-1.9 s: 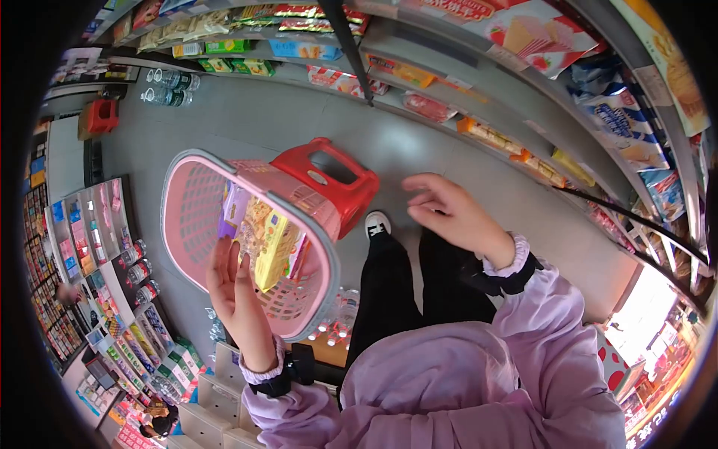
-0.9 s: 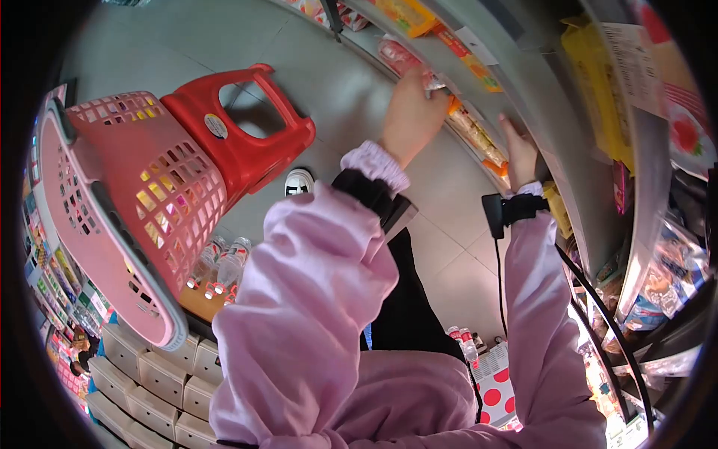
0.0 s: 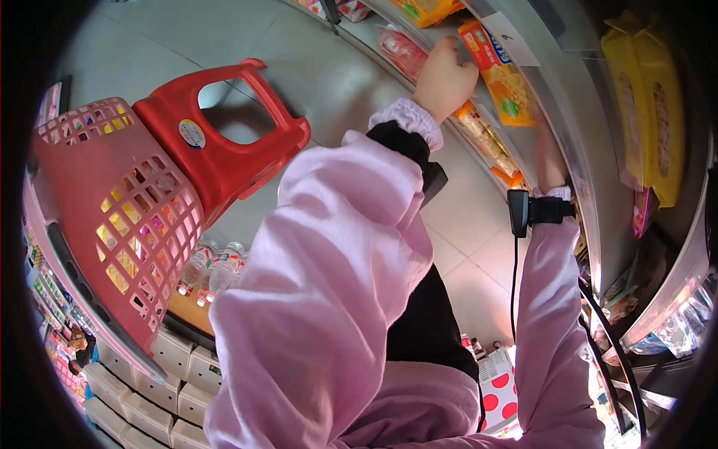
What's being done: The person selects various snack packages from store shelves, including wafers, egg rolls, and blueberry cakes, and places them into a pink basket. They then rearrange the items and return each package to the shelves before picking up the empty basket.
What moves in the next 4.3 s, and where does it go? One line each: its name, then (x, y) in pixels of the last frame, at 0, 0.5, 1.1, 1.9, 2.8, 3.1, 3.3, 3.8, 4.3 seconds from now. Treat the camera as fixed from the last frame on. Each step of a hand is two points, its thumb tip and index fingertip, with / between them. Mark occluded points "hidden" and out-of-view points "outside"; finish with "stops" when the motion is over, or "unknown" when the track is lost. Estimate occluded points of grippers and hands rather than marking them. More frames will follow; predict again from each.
orange snack pack with red and blue label: (499, 74) (515, 118) (496, 160) hidden (86, 217) (78, 210) (51, 258) (67, 258) (67, 258)
left hand: (469, 66)/(452, 40) (500, 100)/(501, 105) (476, 158)/(477, 153) unknown
right hand: (538, 116)/(555, 107) (564, 140)/(561, 128) (540, 185)/(531, 166) unknown

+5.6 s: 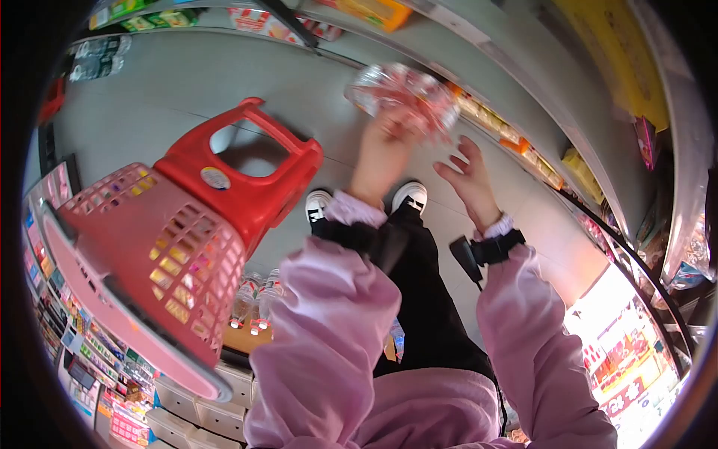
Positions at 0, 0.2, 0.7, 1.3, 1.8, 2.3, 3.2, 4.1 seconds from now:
red and clear tied bag of bread: (404, 99) (426, 166) outside hidden (87, 282) (82, 290) stops
left hand: (420, 121)/(421, 113) (450, 234)/(451, 214) unknown
right hand: (441, 161)/(458, 137) (446, 221)/(481, 166) outside/(381, 423) unknown

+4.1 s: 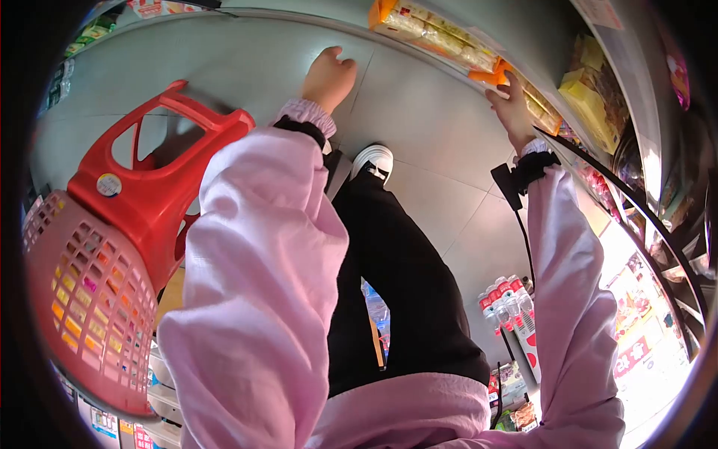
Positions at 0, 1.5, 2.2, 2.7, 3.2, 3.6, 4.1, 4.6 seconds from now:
long clear sachima pack with orange ends: (438, 39) (428, 37) (369, 242) hidden (94, 406) (93, 374) (82, 364) (93, 383)
left hand: (346, 61)/(337, 51) outside (165, 389)/(110, 300) unknown
right hand: (487, 89)/(503, 73) (474, 53)/(477, 48) (546, 334)/(589, 236) unknown

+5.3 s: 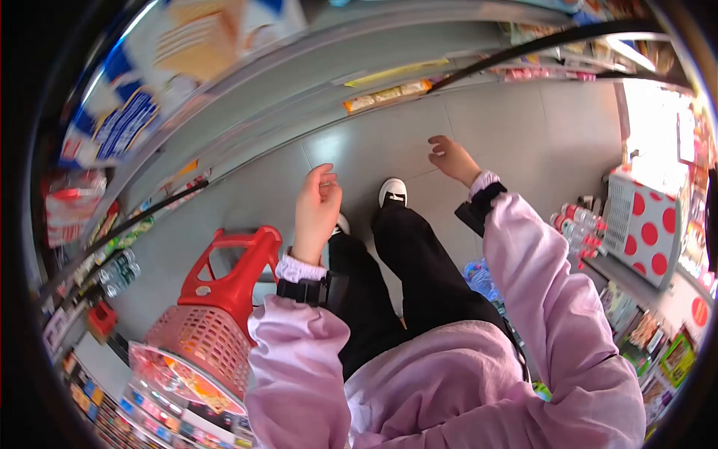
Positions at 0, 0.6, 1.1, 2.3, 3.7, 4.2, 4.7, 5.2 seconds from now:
long clear sachima pack with orange ends: (387, 95) (387, 95) (387, 94) (394, 129) (262, 385) (198, 439) (200, 415) (201, 397)
left hand: (334, 187)/(329, 168) (353, 145)/(346, 141) (352, 96)/(341, 103) (351, 126)/(355, 126) (252, 439)/(234, 410) outside (220, 445)/(220, 430) (211, 424)/(215, 411)
right hand: (430, 157)/(432, 141) (427, 131)/(438, 112) (421, 99)/(434, 88) (431, 132)/(436, 122) (362, 421)/(295, 370) outside/(165, 439) (192, 422)/(169, 406) (172, 397)/(159, 378)

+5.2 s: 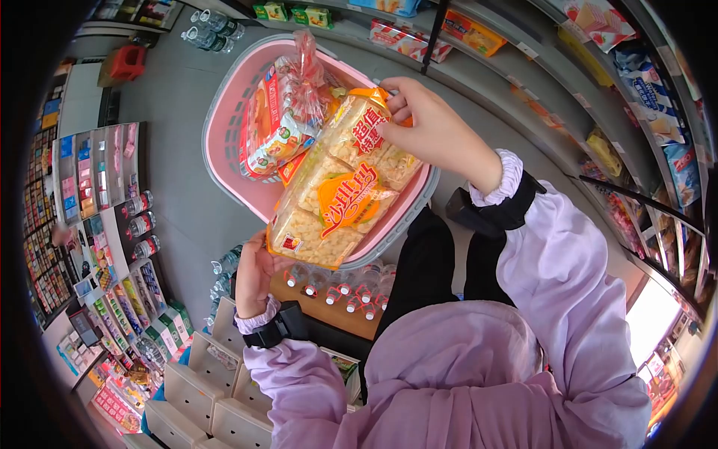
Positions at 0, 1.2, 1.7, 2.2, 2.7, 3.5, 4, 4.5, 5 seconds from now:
red and clear tied bag of bread: (285, 114) (291, 122) (281, 96) (198, 131) (464, 36) (542, 164) (503, 117) (483, 77) (469, 64)
long clear sachima pack with orange ends: (344, 182) (356, 144) stops
left hand: (257, 236)/(280, 225) (305, 93)/(304, 67) (285, 124)/(291, 90) (146, 115)/(140, 105) unknown
right hand: (382, 125)/(389, 88) (309, 79)/(319, 78) (276, 123)/(281, 123) (420, 175)/(404, 146) (551, 183)/(535, 135) (565, 174)/(557, 179) (530, 137)/(519, 142) (502, 93)/(503, 93) (491, 79)/(492, 78)

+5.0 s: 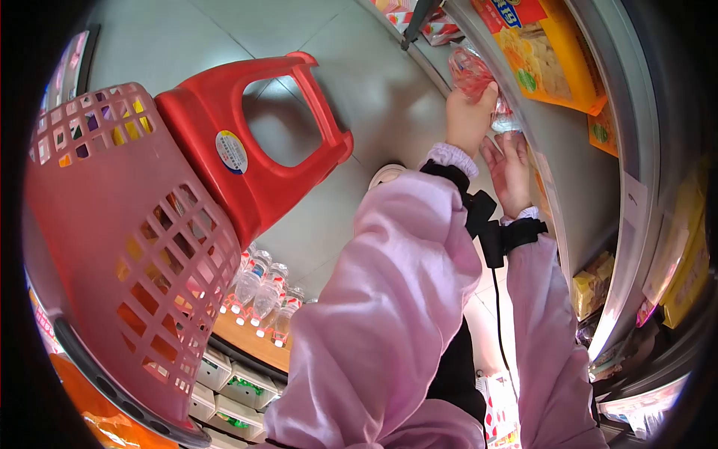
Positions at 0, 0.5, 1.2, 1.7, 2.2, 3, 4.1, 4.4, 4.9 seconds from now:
red and clear tied bag of bread: (480, 88) (473, 67) (459, 46) (462, 53) (465, 51) (461, 63) stops
left hand: (493, 84)/(495, 81) (494, 71)/(498, 71) (477, 45)/(481, 37) (481, 65)/(471, 44) (480, 63)/(483, 56) (468, 110)/(442, 88) outside unknown
right hand: (506, 134)/(509, 125) (510, 111)/(502, 101) (502, 88)/(491, 79) (493, 87)/(492, 83) (481, 86)/(495, 75) (460, 135)/(495, 118) outside outside unknown

